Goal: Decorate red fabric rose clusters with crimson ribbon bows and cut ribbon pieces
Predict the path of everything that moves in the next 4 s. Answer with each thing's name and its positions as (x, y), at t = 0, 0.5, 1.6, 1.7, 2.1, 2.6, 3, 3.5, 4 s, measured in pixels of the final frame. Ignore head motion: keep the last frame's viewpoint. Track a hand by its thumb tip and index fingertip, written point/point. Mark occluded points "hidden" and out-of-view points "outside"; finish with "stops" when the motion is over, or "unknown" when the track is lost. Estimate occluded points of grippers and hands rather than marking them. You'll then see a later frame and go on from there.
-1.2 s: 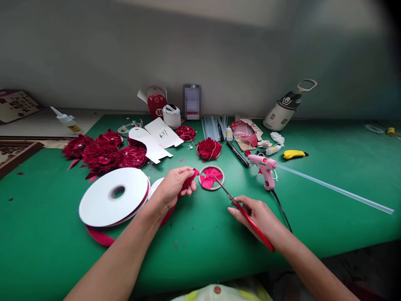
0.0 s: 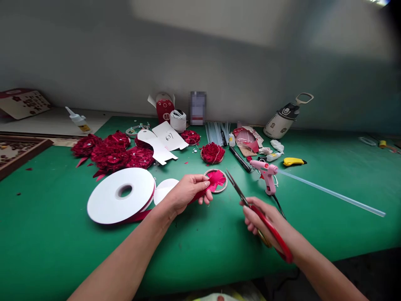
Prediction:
red-handled scissors: (256, 214) (246, 218) (242, 217) (243, 214) (247, 187) (232, 183) (235, 188) (246, 187) (267, 175)
long crimson ribbon: (202, 193) (204, 195) (204, 194) (202, 194) (208, 191) (210, 189) (215, 188) (185, 205) (181, 150)
left hand: (214, 182)/(211, 189) (217, 185)/(216, 188) (216, 185)/(214, 191) (213, 182)/(211, 189) (217, 181)/(217, 182) (220, 194)/(221, 186) (223, 198)/(225, 183) (145, 219)/(156, 205) (126, 136)/(127, 131)
right hand: (241, 205)/(239, 204) (232, 217)/(234, 216) (229, 213)/(232, 214) (229, 211)/(232, 213) (234, 191)/(232, 180) (216, 186)/(218, 173) (220, 191)/(221, 176) (225, 192)/(227, 173) (246, 170)/(248, 153)

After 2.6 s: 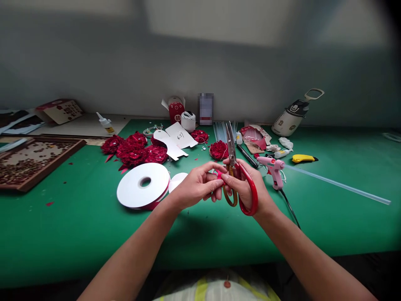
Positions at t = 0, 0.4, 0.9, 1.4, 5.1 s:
red-handled scissors: (237, 172) (239, 176) (249, 173) (267, 163) (254, 168)
long crimson ribbon: (217, 177) (222, 176) (196, 191) (193, 143) (199, 218)
left hand: (226, 181)/(227, 176) (229, 184)/(231, 173) (163, 203)/(171, 192) (149, 133)/(148, 129) (123, 232)/(129, 212)
right hand: (223, 174)/(225, 164) (226, 178)/(228, 167) (231, 177)/(232, 163) (248, 158)/(251, 145) (244, 170)/(247, 159)

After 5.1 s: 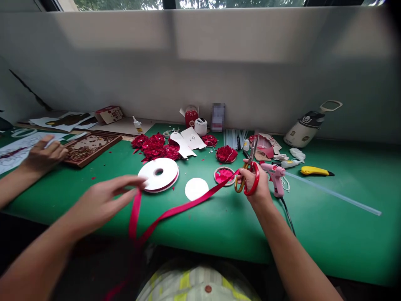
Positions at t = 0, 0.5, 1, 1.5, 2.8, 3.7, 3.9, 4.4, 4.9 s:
red-handled scissors: (250, 170) (244, 161) (245, 163) (240, 167) (244, 189) (242, 186) (244, 189) (245, 188) (248, 186)
long crimson ribbon: (194, 202) (212, 194) (214, 189) (206, 194) (210, 188) (211, 189) (211, 188) (204, 181) (203, 189)
left hand: (139, 200)/(144, 188) (232, 175)/(226, 181) (229, 175)/(230, 181) (224, 176)/(224, 181) (223, 173)/(224, 181) (226, 173)/(227, 180) (225, 173)/(227, 180) (218, 164)/(217, 171) (212, 167)/(213, 169)
right hand: (240, 170)/(244, 161) (235, 165)/(238, 158) (235, 167)/(238, 162) (232, 169)/(234, 167) (234, 195)/(236, 200) (233, 192)/(235, 197) (234, 195)/(236, 199) (237, 194)/(239, 199) (241, 186)/(245, 191)

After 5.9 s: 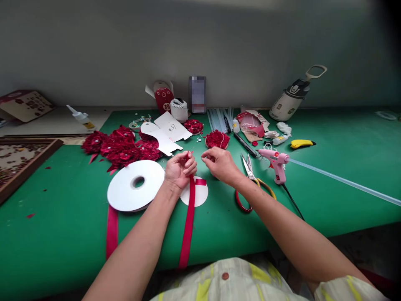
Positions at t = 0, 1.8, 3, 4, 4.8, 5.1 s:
red-handled scissors: (253, 181) (253, 181) (253, 181) (250, 181) (261, 202) (253, 190)
long crimson ribbon: (191, 196) (191, 253) (210, 198) (202, 195) (202, 199) (203, 193)
small cut crimson ribbon piece: (200, 181) (202, 173) hidden hidden hidden hidden
left hand: (189, 154)/(190, 157) (238, 217)/(234, 223) (228, 174)/(225, 178) (218, 167)/(215, 173) stops
right hand: (204, 159)/(201, 159) (205, 173)/(205, 176) (228, 160)/(228, 162) (250, 190)/(255, 176) (250, 208)/(243, 198) (240, 193)/(238, 191)

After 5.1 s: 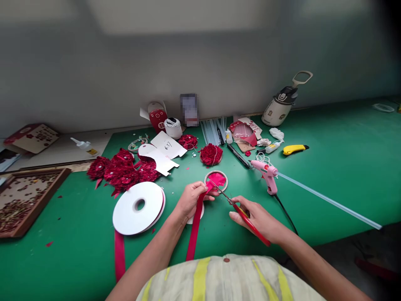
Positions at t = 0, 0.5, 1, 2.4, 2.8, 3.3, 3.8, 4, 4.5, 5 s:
red-handled scissors: (241, 212) (239, 209) (239, 209) (244, 200) (223, 181) (225, 176) (247, 214) (243, 210) (243, 209) (245, 203)
long crimson ribbon: (197, 216) (199, 209) (199, 210) (201, 210) (202, 219) (199, 224) (202, 219) (203, 220) (201, 216) (201, 214)
left hand: (211, 187)/(208, 192) (212, 185)/(209, 191) (212, 185)/(210, 190) (212, 183)/(211, 189) (219, 192)/(217, 196) (213, 187)/(212, 193) (214, 187)/(216, 193) (215, 187)/(218, 192) (215, 186)/(218, 190) (212, 184)/(214, 190)
right hand: (231, 214)/(231, 209) (229, 209)/(228, 206) (230, 211)/(230, 207) (234, 203)/(233, 199) (217, 187)/(213, 173) (219, 178)/(218, 167) (234, 215)/(235, 212) (230, 212)/(231, 210) (231, 210)/(232, 210) (234, 205)/(235, 202)

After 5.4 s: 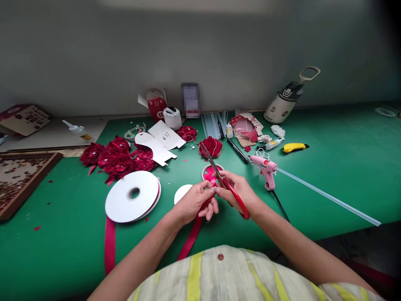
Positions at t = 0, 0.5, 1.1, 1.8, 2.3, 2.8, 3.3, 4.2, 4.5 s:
red-handled scissors: (226, 182) (231, 187) (244, 187) (240, 199) (238, 197) (238, 198) (238, 198) (243, 200) (243, 207)
long crimson ribbon: (198, 222) (197, 236) (190, 209) (196, 201) (196, 201) (195, 202) (195, 202) (191, 203) (194, 205)
left hand: (217, 186)/(216, 192) (219, 198)/(221, 202) (206, 179)/(205, 188) (210, 178)/(212, 187) (211, 179)/(212, 187) (211, 179)/(212, 187) (211, 179)/(212, 187) (203, 176)/(204, 181) (207, 185)/(211, 186)
right hand: (215, 189)/(213, 177) (221, 194)/(218, 180) (230, 187)/(230, 184) (227, 198)/(228, 198) (227, 197)/(227, 197) (227, 200)/(227, 199) (226, 200)/(227, 200) (230, 199)/(230, 197) (231, 209)/(230, 205)

